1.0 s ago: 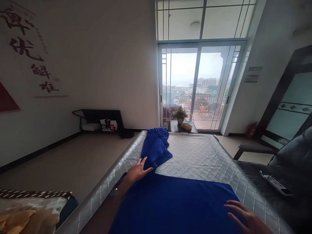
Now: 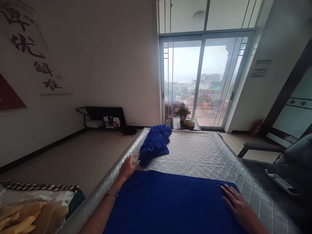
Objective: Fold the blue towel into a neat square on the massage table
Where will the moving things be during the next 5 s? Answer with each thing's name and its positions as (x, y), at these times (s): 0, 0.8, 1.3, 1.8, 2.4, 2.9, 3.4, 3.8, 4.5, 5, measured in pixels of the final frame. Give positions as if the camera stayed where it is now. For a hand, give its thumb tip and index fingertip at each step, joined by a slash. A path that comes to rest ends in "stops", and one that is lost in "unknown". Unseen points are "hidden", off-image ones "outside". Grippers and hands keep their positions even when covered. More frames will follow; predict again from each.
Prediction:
left hand: (139, 161)/(136, 154) (164, 182)/(166, 172) (147, 179)/(147, 170) (128, 177)/(127, 169) (175, 188)/(175, 177) (125, 178)/(124, 170) (173, 210)/(175, 192) (108, 214)/(115, 202) (133, 228)/(137, 207) unknown
right hand: (223, 198)/(220, 186) (206, 189)/(204, 179) (196, 189)/(197, 178) (229, 191)/(230, 181) (179, 190)/(180, 178) (228, 192)/(230, 182) (186, 204)/(187, 189) (246, 216)/(243, 201) outside/(234, 223) (232, 222)/(229, 206)

